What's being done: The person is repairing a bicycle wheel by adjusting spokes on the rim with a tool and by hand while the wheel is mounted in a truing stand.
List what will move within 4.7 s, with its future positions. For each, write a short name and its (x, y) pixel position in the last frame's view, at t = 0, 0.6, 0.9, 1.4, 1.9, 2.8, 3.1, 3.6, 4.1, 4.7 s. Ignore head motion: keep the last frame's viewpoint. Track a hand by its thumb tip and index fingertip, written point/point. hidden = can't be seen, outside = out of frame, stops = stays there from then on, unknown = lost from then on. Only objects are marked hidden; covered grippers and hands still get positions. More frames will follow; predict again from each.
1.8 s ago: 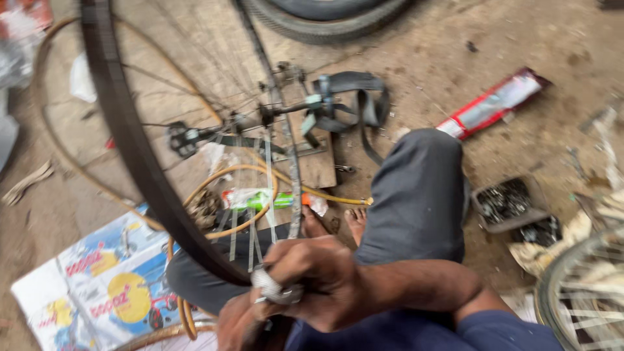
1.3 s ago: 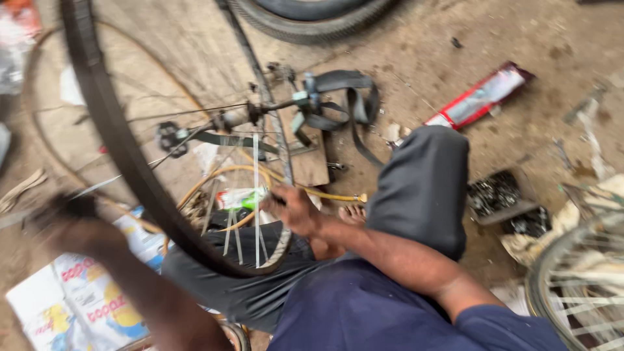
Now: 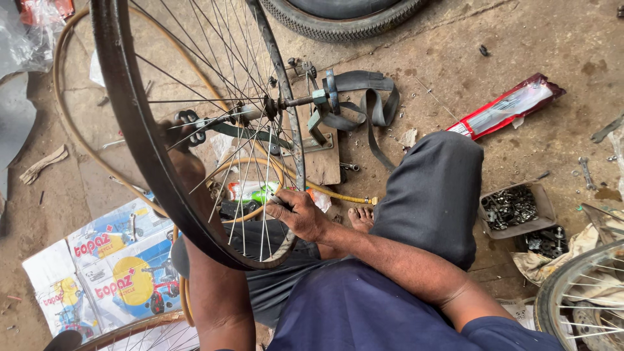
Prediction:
rusty spoked bicycle wheel: (215, 109) (214, 110) (216, 110) (213, 107) (227, 122) (241, 117) (237, 118) (241, 114) (250, 116) (240, 118)
round metal spoke wrench: (273, 201) (275, 200) (278, 200) (279, 200) (295, 121) (393, 126) (320, 193) (297, 185) (307, 183) (363, 170)
shiny steel spoke: (190, 123) (196, 119) (205, 118) (203, 115) (256, 126) (273, 179) (271, 184) hidden hidden hidden
left hand: (150, 125)/(160, 124) (166, 114)/(179, 114) (170, 111)/(173, 111) (186, 113)/(184, 110) (217, 120)/(209, 113) (232, 185)/(233, 180) (268, 219)/(263, 218) (277, 200)/(289, 195) (282, 201)/(287, 189) (282, 188)/(281, 185)
right hand: (267, 210)/(273, 212) (268, 210)/(272, 211) (269, 209)/(275, 211) (273, 200)/(275, 204) (299, 124)/(295, 121) (400, 135)/(394, 132) (316, 210)/(316, 198) (283, 215)/(283, 200) (290, 200)/(308, 195) (360, 179)/(362, 171)

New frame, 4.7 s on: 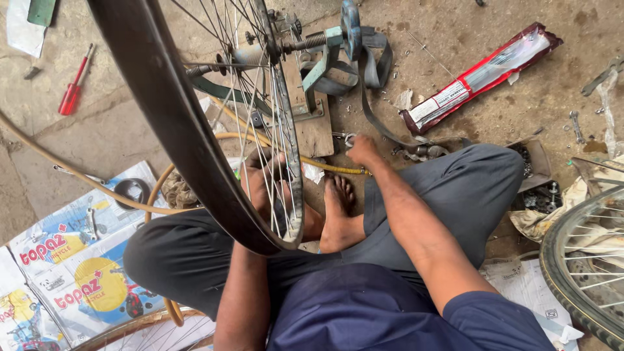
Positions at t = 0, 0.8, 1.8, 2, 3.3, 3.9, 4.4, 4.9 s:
rusty spoked bicycle wheel: (224, 73) (200, 87) (237, 122) (229, 132) (225, 131) (214, 132) (222, 127) (208, 140)
round metal spoke wrench: (350, 140) (348, 133) (368, 195) (364, 280) (334, 315) (331, 284) (215, 261) (237, 209)
small silver spoke nipple: hidden hidden hidden hidden (289, 307) (272, 274) hidden hidden
left hand: (279, 156)/(276, 153) (291, 150)/(282, 160) (236, 229)/(275, 207) (250, 239)/(287, 212) (267, 220)/(293, 216) (257, 214)/(287, 199) (258, 182)/(278, 164) (235, 177)/(278, 149)
right hand: (348, 150)/(349, 142) (350, 142)/(350, 142) (352, 212)/(350, 201) (327, 285)/(323, 278) (297, 307)/(292, 303) (287, 279)/(276, 274) (234, 264)/(225, 272) (231, 223)/(197, 225)

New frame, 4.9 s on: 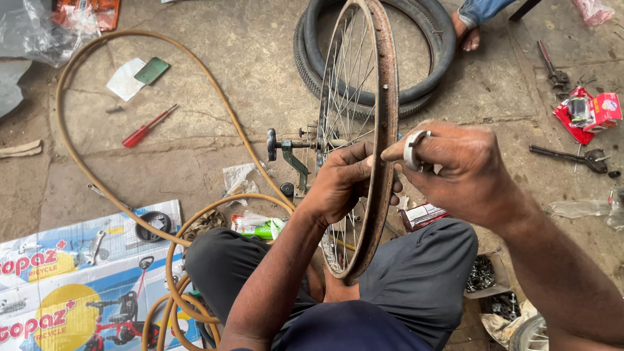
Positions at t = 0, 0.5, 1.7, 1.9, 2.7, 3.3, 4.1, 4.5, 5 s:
rusty spoked bicycle wheel: (359, 140) (355, 139) (359, 138) (360, 135) (358, 141) (362, 140) (374, 133) (374, 129) (372, 126)
round metal spoke wrench: (416, 150) (387, 145) (381, 145) (371, 143) (365, 172) (366, 164) (388, 176) (390, 166) (347, 164)
left hand: (375, 159)/(390, 156) (376, 154)/(392, 149) (385, 150)/(392, 136) (383, 148)/(388, 138) (369, 151)/(378, 145) (342, 163)/(371, 143) (361, 185)/(357, 144) (354, 187)/(354, 156) (359, 184)/(354, 166)
right hand: (398, 163)/(393, 156) (390, 160)/(397, 160) (390, 148)/(389, 145) (387, 150)/(385, 147) (383, 168)/(377, 161) (379, 165)/(376, 162) (387, 177)/(380, 170) (405, 169)/(386, 160) (340, 170)/(342, 157)

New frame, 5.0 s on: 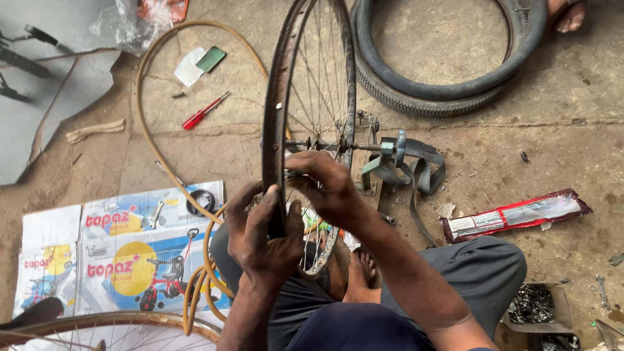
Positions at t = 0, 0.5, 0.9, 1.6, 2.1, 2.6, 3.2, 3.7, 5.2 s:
rusty spoked bicycle wheel: (310, 137) (303, 140) (301, 138) (320, 131) stops
round metal spoke wrench: (293, 175) (299, 186) (296, 184) (288, 175) (277, 184) (286, 174) (294, 183) (284, 185) (314, 176)
left hand: (295, 201)/(273, 186) (303, 202)/(273, 184) (307, 199)/(275, 182) (299, 199)/(275, 186) (285, 198)/(264, 193) (286, 203)/(263, 192) (293, 202)/(268, 191) (285, 205)/(264, 191) (315, 185)/(282, 159)
right hand: (287, 182)/(285, 168) (301, 189)/(296, 169) (304, 181)/(294, 172) (284, 176)/(274, 171) (275, 182)/(267, 168) (278, 194)/(287, 172) (294, 198)/(298, 183) (286, 210)/(287, 185) (313, 185)/(310, 171)

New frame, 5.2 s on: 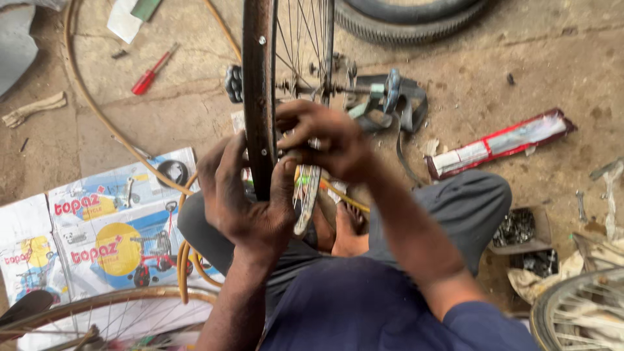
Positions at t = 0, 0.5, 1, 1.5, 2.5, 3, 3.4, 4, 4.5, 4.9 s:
rusty spoked bicycle wheel: (289, 88) (285, 94) (291, 86) (296, 96) (288, 98) (288, 99) (282, 100) (288, 94) (283, 92) (276, 91)
round metal spoke wrench: (285, 144) (290, 152) (304, 148) (302, 148) (298, 148) (279, 146) (272, 139) (283, 139) (261, 132) (261, 137)
small silver spoke nipple: (264, 152) (269, 158) (282, 165) (293, 144) (278, 154) (262, 150) (252, 143) (262, 136) (238, 137) (240, 150)
left hand: (287, 154)/(242, 130) (315, 180)/(251, 122) (329, 199)/(265, 135) (337, 185)/(271, 121) (328, 188)/(260, 128) (316, 184)/(251, 133) (304, 169)/(237, 127) (318, 176)/(249, 112) (299, 166)/(219, 116) (289, 170)/(228, 135)
right hand: (285, 155)/(280, 139) (291, 166)/(270, 151) (294, 159)/(294, 130) (303, 151)/(296, 135) (288, 176)/(279, 137) (277, 169)/(283, 123) (267, 117)/(255, 112) (277, 118)/(264, 120) (271, 156)/(245, 109) (268, 156)/(248, 118)

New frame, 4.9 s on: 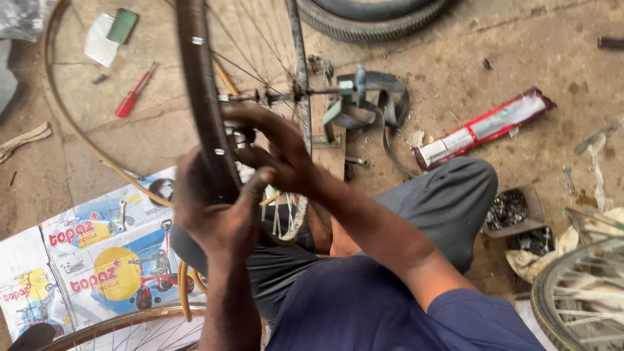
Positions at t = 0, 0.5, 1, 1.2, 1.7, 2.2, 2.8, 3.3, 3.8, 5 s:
rusty spoked bicycle wheel: (252, 96) (258, 102) (253, 100) (261, 97) (264, 108) (269, 104) (265, 113) (267, 109) (267, 115) (261, 118)
round metal spoke wrench: (239, 138) (260, 151) (248, 134) (259, 144) (270, 152) (278, 170) (284, 171) (280, 181) (283, 170) (277, 168)
small silver spoke nipple: (219, 152) (240, 155) (227, 141) (237, 141) (253, 155) (258, 167) (266, 184) (263, 194) (266, 175) hidden
left hand: (270, 170)/(209, 140) (286, 173)/(216, 137) (279, 165)/(219, 133) (286, 167)/(224, 128) (293, 180)/(224, 138) (303, 185)/(238, 146) (305, 193)/(254, 165) (303, 193)/(272, 185) (260, 184)/(249, 180) (255, 182)/(250, 169)
right hand: (246, 156)/(226, 122) (252, 132)/(238, 131) (259, 151)/(241, 111) (275, 172)/(246, 126) (255, 126)/(256, 128) (287, 189)/(265, 156) (274, 197)/(288, 154) (289, 189)/(267, 159) (279, 150)/(272, 148) (273, 179)/(259, 163)

